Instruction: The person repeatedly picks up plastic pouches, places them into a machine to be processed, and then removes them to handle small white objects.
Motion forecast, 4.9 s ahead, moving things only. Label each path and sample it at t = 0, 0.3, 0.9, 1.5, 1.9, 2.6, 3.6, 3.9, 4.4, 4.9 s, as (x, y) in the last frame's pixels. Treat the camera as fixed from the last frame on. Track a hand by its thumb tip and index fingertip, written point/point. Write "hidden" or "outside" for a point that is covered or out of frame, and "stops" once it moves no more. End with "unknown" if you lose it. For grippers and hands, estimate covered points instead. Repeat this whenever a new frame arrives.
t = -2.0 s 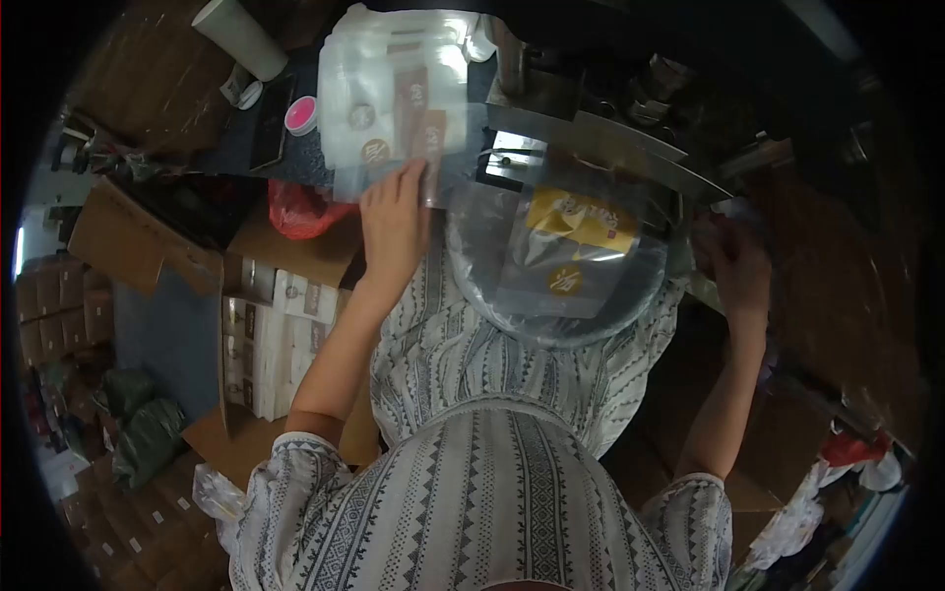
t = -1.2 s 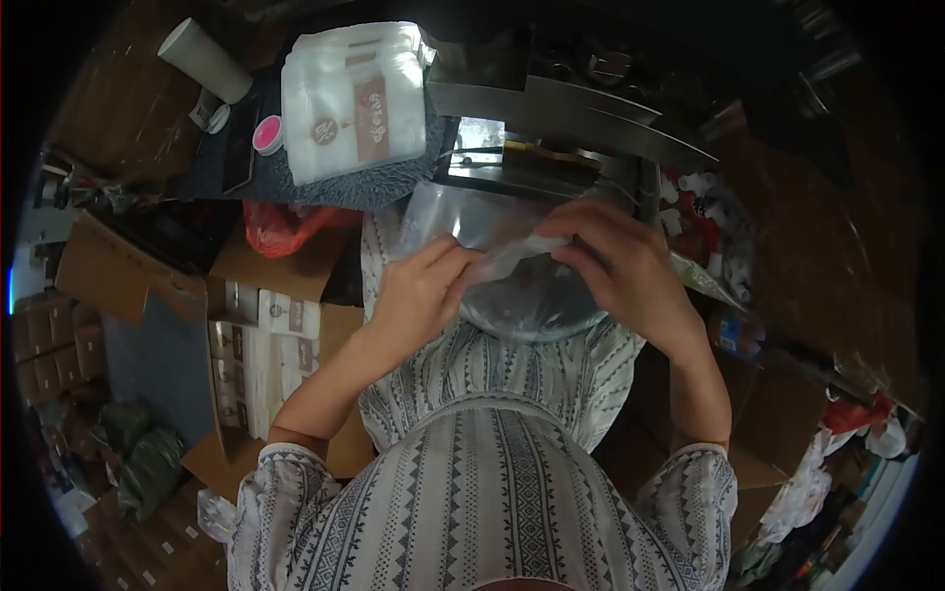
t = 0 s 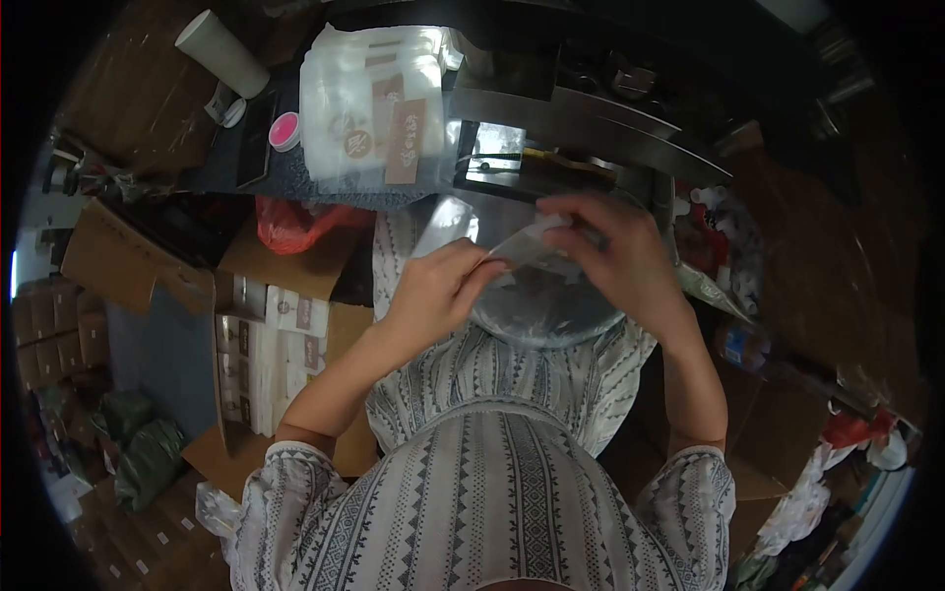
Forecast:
clear printed pouch: (487, 244) (552, 249) (543, 238) hidden hidden hidden hidden hidden hidden hidden
clear printed pouch: (381, 145) (381, 145) (405, 213) (515, 249) (553, 252) (553, 240) hidden hidden hidden hidden
clear printed pouch: hidden hidden hidden hidden (371, 120) (385, 170) (550, 247) (549, 245) hidden hidden
clear printed pouch: hidden hidden hidden hidden hidden hidden (375, 125) (373, 168) (510, 249) (553, 252)
white plastic spout: hidden hidden (565, 218) (577, 237) (570, 161) hidden hidden hidden hidden hidden
white plastic spout: hidden hidden hidden hidden hidden hidden hidden (694, 228) (560, 234) hidden
left hand: (483, 262)/(488, 252) (547, 200)/(547, 212) (399, 231)/(398, 218) (496, 256)/(492, 250) (546, 218)/(543, 221) (403, 208)/(398, 174) (518, 187)/(508, 184) (391, 212)/(393, 187) (495, 270)/(499, 259) (539, 203)/(533, 206)
right hand: (550, 241)/(547, 210) (658, 227)/(662, 200) (582, 232)/(577, 200) (596, 242)/(587, 216) (642, 230)/(649, 198) (701, 226)/(702, 212) (701, 208)/(703, 189) (696, 240)/(704, 219) (573, 255)/(555, 220) (695, 201)/(701, 185)

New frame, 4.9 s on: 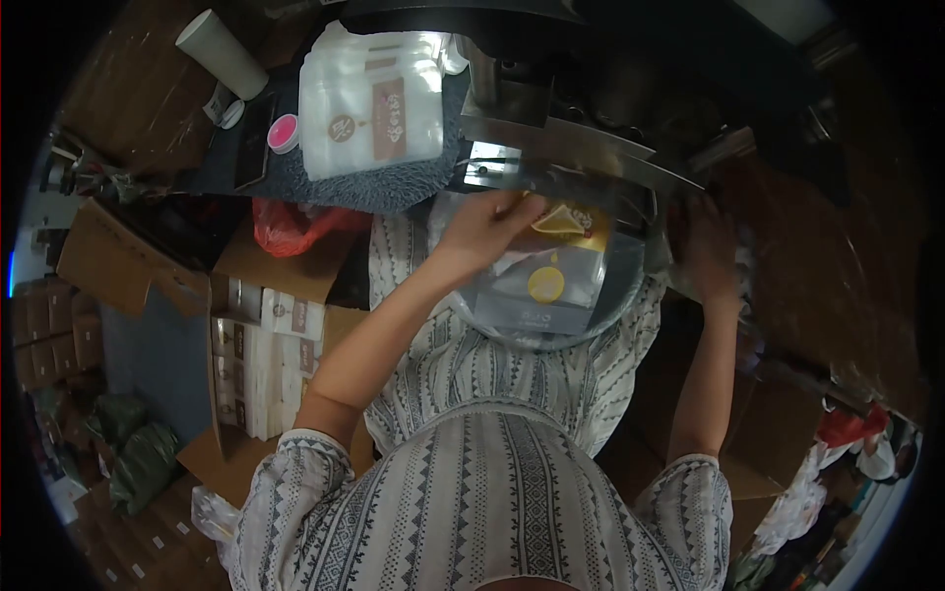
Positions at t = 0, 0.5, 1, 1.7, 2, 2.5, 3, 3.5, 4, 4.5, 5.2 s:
clear printed pouch: (371, 126) (380, 169) (437, 210) (549, 249) (550, 244) (550, 244) hidden hidden hidden hidden hidden
clear printed pouch: hidden hidden (375, 124) (375, 124) (377, 127) (413, 216) (528, 266) (551, 239) (551, 239) hidden hidden
clear printed pouch: hidden hidden hidden hidden hidden (372, 125) (372, 125) (380, 129) (437, 233) (526, 243) (553, 255)
white plastic spout: hidden hidden (684, 226) (563, 165) (562, 166) (561, 167) hidden hidden hidden hidden hidden
white plastic spout: hidden hidden hidden hidden hidden (662, 223) (568, 181) (566, 179) (564, 177) hidden hidden
white plastic spout: hidden hidden hidden hidden hidden hidden hidden hidden (525, 230) (606, 219) hidden
left hand: (536, 206)/(529, 210) (393, 212)/(388, 193) (429, 235)/(429, 221) (546, 214)/(542, 223) (442, 173)/(415, 137) (414, 228)/(417, 218) (525, 251)/(523, 248) (405, 161)/(394, 137) (441, 256)/(448, 247) (504, 248)/(497, 246) (534, 218)/(517, 207)
right hand: (689, 204)/(695, 189) (688, 240)/(692, 220) (679, 231)/(683, 218) (634, 256)/(646, 214) (695, 246)/(691, 229) (661, 237)/(668, 213) (596, 232)/(604, 194) (692, 223)/(695, 209) (535, 238)/(526, 205) (614, 228)/(617, 202) (676, 198)/(683, 178)

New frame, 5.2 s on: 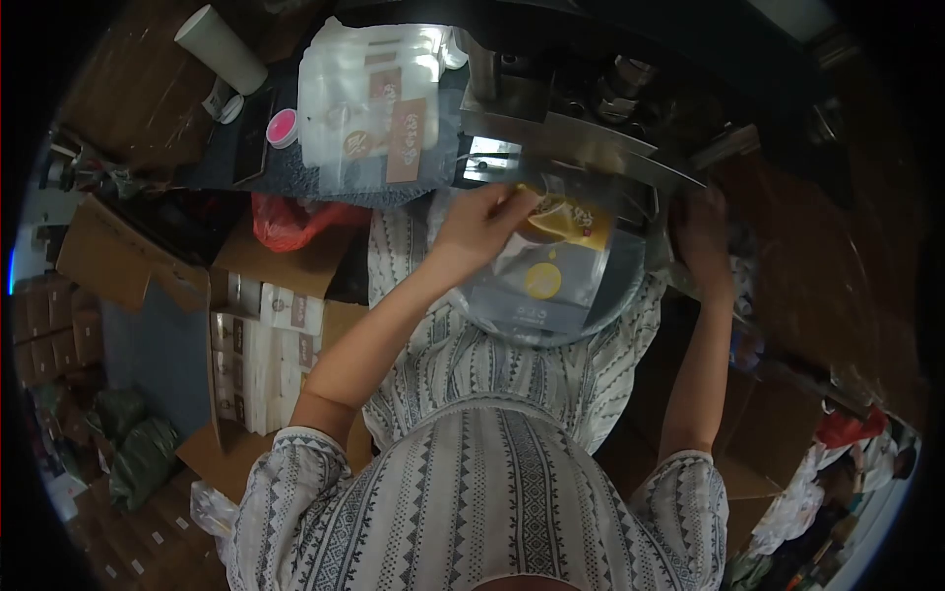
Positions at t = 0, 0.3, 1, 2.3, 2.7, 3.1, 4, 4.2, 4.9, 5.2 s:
clear printed pouch: (381, 143) (392, 165) (445, 215) (541, 241) hidden hidden hidden hidden hidden hidden
clear printed pouch: hidden hidden (367, 113) (398, 199) (521, 246) (552, 249) (542, 270) hidden hidden hidden
clear printed pouch: hidden hidden hidden (369, 114) (369, 114) (369, 114) (441, 223) (510, 244) (542, 267) (546, 241)
white plastic spout: hidden hidden hidden (603, 224) (567, 213) (561, 222) (547, 247) hidden hidden hidden
white plastic spout: hidden hidden hidden hidden hidden hidden (560, 226) (562, 233) (576, 178) hidden
left hand: (533, 214)/(517, 203) (414, 210)/(411, 167) (443, 244)/(440, 235) (401, 217)/(398, 210) (512, 264)/(512, 253) (523, 183)/(516, 188) (452, 240)/(457, 226) (502, 268)/(505, 257) (534, 241)/(530, 244) (508, 169)/(491, 157)
right hand: (678, 195)/(684, 176) (684, 196)/(692, 183) (683, 236)/(688, 226) (599, 235)/(613, 211) (563, 244)/(565, 206) (691, 224)/(702, 207) (587, 231)/(585, 205) (575, 248)/(571, 222) (632, 221)/(638, 192) (689, 233)/(692, 214)

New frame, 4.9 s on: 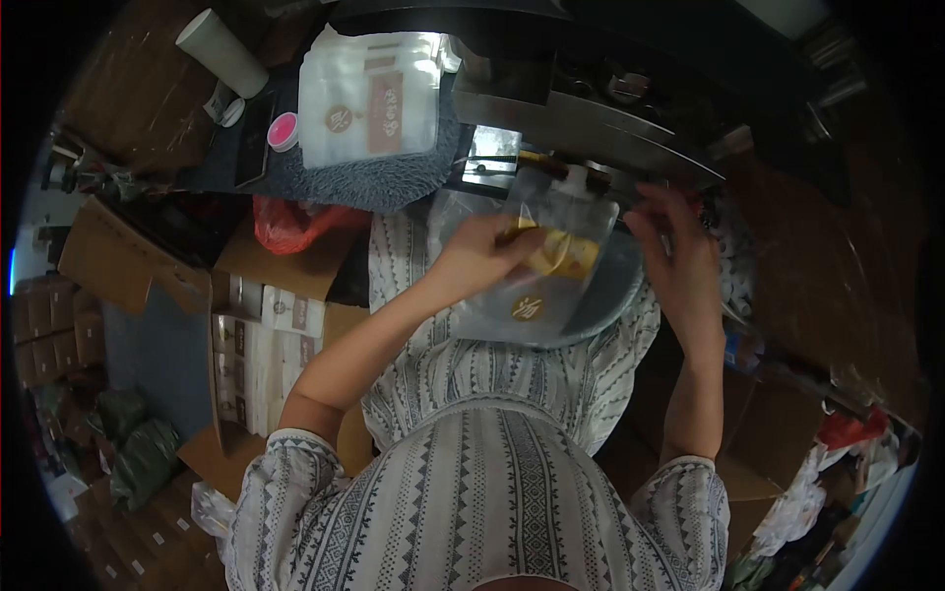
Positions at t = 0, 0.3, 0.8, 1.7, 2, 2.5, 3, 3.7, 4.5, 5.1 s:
clear printed pouch: (540, 269) (544, 243) (544, 243) hidden hidden hidden hidden hidden hidden hidden
clear printed pouch: (368, 117) (368, 117) (391, 203) (549, 240) (549, 240) hidden hidden hidden hidden hidden
clear printed pouch: hidden hidden hidden hidden (363, 151) (370, 172) (457, 235) (551, 244) hidden hidden
clear printed pouch: hidden hidden hidden hidden hidden hidden (362, 148) (363, 151) (483, 246) (549, 256)
white plastic spout: hidden hidden hidden hidden hidden hidden hidden hidden (563, 232) (573, 167)
left hand: (533, 243)/(528, 246) (506, 172)/(490, 160) (394, 221)/(395, 211) (450, 132)/(446, 127) (403, 115)/(370, 85) (405, 211)/(394, 174) (466, 258)/(472, 245) (421, 167)/(408, 134) (478, 265)/(483, 256) (545, 217)/(546, 220)
right hand: (629, 222)/(636, 194) (687, 234)/(691, 216) (559, 226)/(561, 199) (685, 208)/(693, 186) (724, 267)/(731, 260) (692, 253)/(693, 234) (551, 255)/(558, 222) (681, 242)/(684, 216) (558, 245)/(560, 215) (638, 226)/(644, 198)

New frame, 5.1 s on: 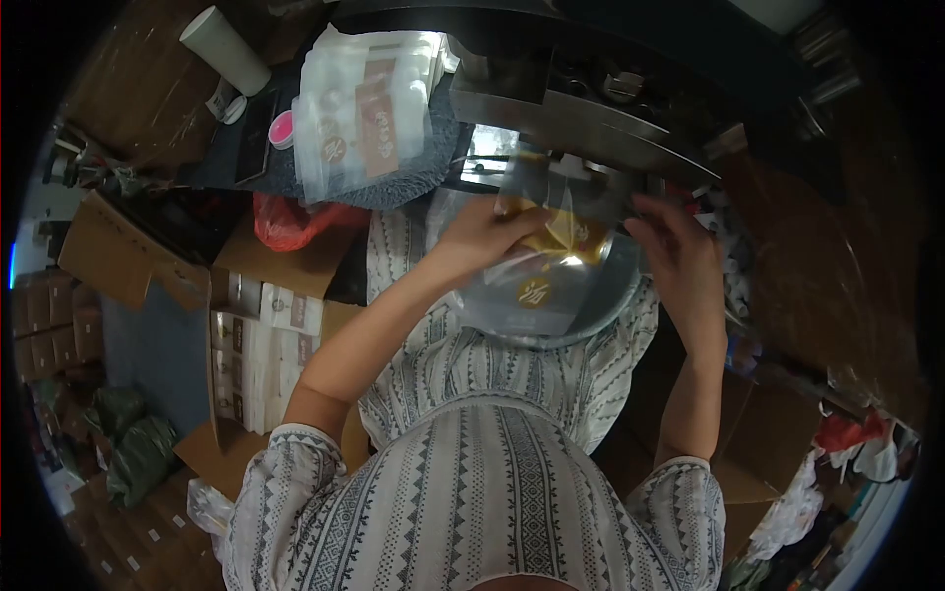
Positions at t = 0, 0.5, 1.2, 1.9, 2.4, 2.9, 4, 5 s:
clear printed pouch: (360, 145) (375, 167) (539, 260) (538, 247) hidden hidden hidden hidden
clear printed pouch: hidden hidden (355, 128) (389, 215) (521, 254) (545, 261) hidden hidden
clear printed pouch: hidden hidden hidden hidden (357, 127) (357, 127) (474, 235) (545, 245)
white plastic spout: hidden hidden hidden (574, 224) (581, 235) (568, 170) hidden hidden
left hand: (542, 216)/(543, 219) (404, 198)/(398, 173) (531, 221)/(529, 228) (393, 229)/(395, 214) (526, 270)/(521, 264) (542, 217)/(544, 227) (474, 261)/(476, 252) (393, 119)/(364, 88)
right hand: (634, 225)/(640, 198) (674, 235)/(681, 220) (605, 220)/(619, 187) (587, 233)/(580, 202) (581, 243)/(577, 216) (616, 230)/(626, 191) (545, 263)/(541, 216) (684, 236)/(683, 228)

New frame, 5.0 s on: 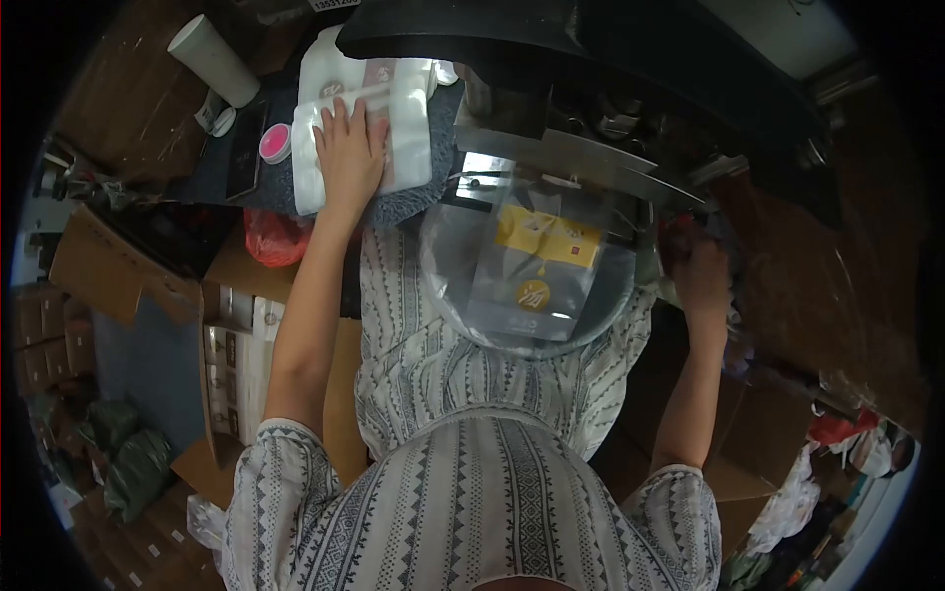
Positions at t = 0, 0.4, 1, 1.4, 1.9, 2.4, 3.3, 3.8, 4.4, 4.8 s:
clear printed pouch: (362, 152) (369, 205) (454, 255) (547, 258) (545, 257) hidden hidden hidden hidden hidden
clear printed pouch: hidden hidden (364, 163) (364, 163) (367, 198) (516, 291) (539, 264) hidden hidden hidden
clear printed pouch: hidden hidden hidden hidden hidden (361, 158) (376, 190) (446, 253) (545, 266) (544, 255)
clear printed pouch: hidden hidden hidden hidden hidden hidden hidden (364, 155) (364, 155) (365, 186)
white plastic spout: hidden (649, 228) (545, 255) hidden hidden hidden hidden hidden hidden hidden
white plastic spout: hidden hidden hidden hidden (662, 251) (554, 211) hidden hidden hidden hidden
left hand: (386, 132)/(356, 100) (373, 237)/(371, 217) (459, 277)/(465, 264) (534, 220)/(535, 232) (378, 228)/(378, 217) (508, 273)/(506, 270) (392, 229)/(391, 192) (448, 267)/(453, 253) (535, 220)/(534, 225) (376, 229)/(371, 217)
right hand: (678, 248)/(677, 239) (647, 242)/(651, 218) (549, 263)/(561, 241) (637, 259)/(650, 224) (654, 262)/(657, 239) (572, 255)/(581, 218) (683, 254)/(683, 242) (560, 266)/(573, 230) (689, 236)/(697, 222) (683, 254)/(692, 240)

